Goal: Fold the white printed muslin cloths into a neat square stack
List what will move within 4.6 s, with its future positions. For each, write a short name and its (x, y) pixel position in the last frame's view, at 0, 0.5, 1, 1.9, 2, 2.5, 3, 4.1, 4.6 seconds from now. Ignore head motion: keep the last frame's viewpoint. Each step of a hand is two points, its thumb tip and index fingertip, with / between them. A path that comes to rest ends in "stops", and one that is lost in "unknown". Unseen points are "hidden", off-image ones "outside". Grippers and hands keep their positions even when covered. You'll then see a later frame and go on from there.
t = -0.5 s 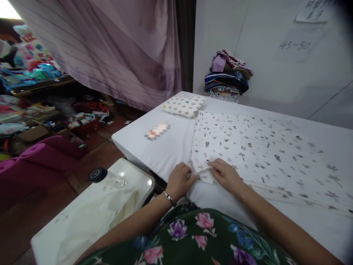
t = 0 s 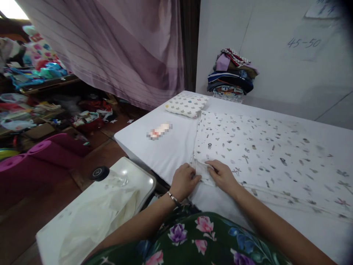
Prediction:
left hand: (199, 176)/(196, 178) (193, 174)/(191, 177) (196, 165)/(193, 174) (200, 161)/(196, 165) (199, 163)/(195, 167) (197, 166)/(195, 169) (195, 169)/(195, 169) (215, 176)/(213, 176) (226, 182)/(225, 182)
right hand: (209, 169)/(204, 165) (206, 177)/(200, 172) (202, 176)/(196, 172) (309, 199)/(298, 187) (303, 197)/(292, 186) (270, 185)/(261, 181) (264, 191)/(258, 185) (264, 190)/(257, 189) (265, 195)/(259, 192)

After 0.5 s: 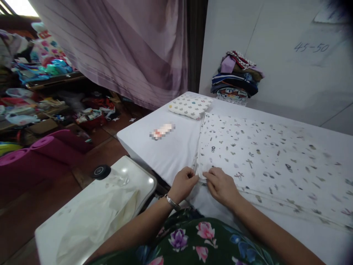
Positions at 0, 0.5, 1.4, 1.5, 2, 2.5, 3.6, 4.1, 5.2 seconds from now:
left hand: (196, 176)/(194, 179) (199, 168)/(196, 176) (203, 164)/(199, 168) (203, 166)/(198, 169) (201, 169)/(198, 172) (199, 172)/(198, 172) (219, 180)/(216, 179) (230, 187)/(228, 186) (236, 193)/(230, 190)
right hand: (209, 181)/(203, 175) (205, 179)/(199, 174) (316, 208)/(305, 195) (310, 206)/(299, 194) (275, 192)/(266, 187) (269, 197)/(262, 192) (269, 197)/(262, 196) (270, 202)/(263, 198) (270, 206)/(266, 201)

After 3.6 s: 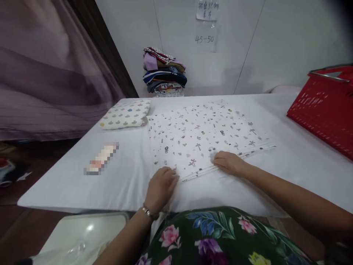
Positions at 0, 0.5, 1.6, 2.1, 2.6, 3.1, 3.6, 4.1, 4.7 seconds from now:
left hand: (177, 177)/(176, 177) (189, 175)/(188, 175) (195, 177)/(191, 177) (191, 170)/(191, 169) (193, 174)/(193, 175) (196, 174)/(194, 175) (194, 177)/(195, 176) (199, 177)/(203, 168) (200, 165)/(204, 163)
right hand: (216, 163)/(213, 165) (218, 167)/(215, 166) (219, 169)/(217, 168) (219, 161)/(215, 161) (220, 166)/(217, 167) (220, 167)/(217, 168) (221, 166)/(216, 165) (223, 166)/(216, 162) (227, 158)/(221, 154)

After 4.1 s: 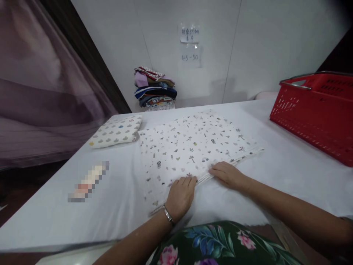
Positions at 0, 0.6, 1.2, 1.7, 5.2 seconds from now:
white muslin cloth with small tropical prints: (190, 146) (187, 143) (188, 142) (187, 141) (200, 152)
left hand: (193, 190)/(197, 180) (193, 178)/(198, 175) (193, 182)/(199, 180) (192, 181)/(199, 179) unknown
right hand: (216, 176)/(209, 173) (219, 167)/(213, 164) (266, 143)/(264, 147) (253, 138)/(257, 142) (158, 217)/(155, 212)

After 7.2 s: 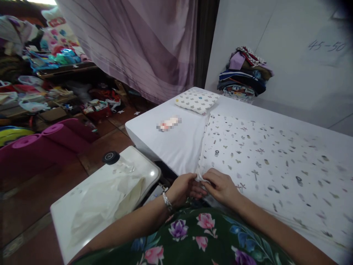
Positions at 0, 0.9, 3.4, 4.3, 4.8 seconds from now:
white muslin cloth with small tropical prints: (265, 156) (265, 156) (256, 136) (265, 132) (240, 148)
left hand: (197, 175)/(205, 184) (200, 174)/(204, 185) (212, 100)/(211, 105) (213, 109)/(210, 116) unknown
right hand: (205, 183)/(202, 183) (205, 182)/(205, 184) outside outside (338, 235)/(340, 235)

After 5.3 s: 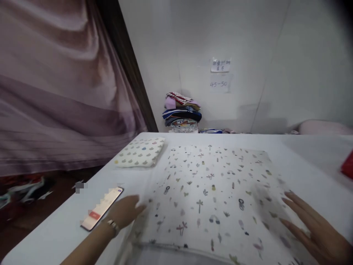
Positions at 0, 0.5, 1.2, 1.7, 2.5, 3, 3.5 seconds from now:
left hand: (148, 204)/(142, 205) (173, 180)/(171, 172) (175, 144)/(172, 144) (191, 148)/(188, 143) (181, 152)/(178, 146) (224, 194)/(224, 181) (315, 233)/(307, 228)

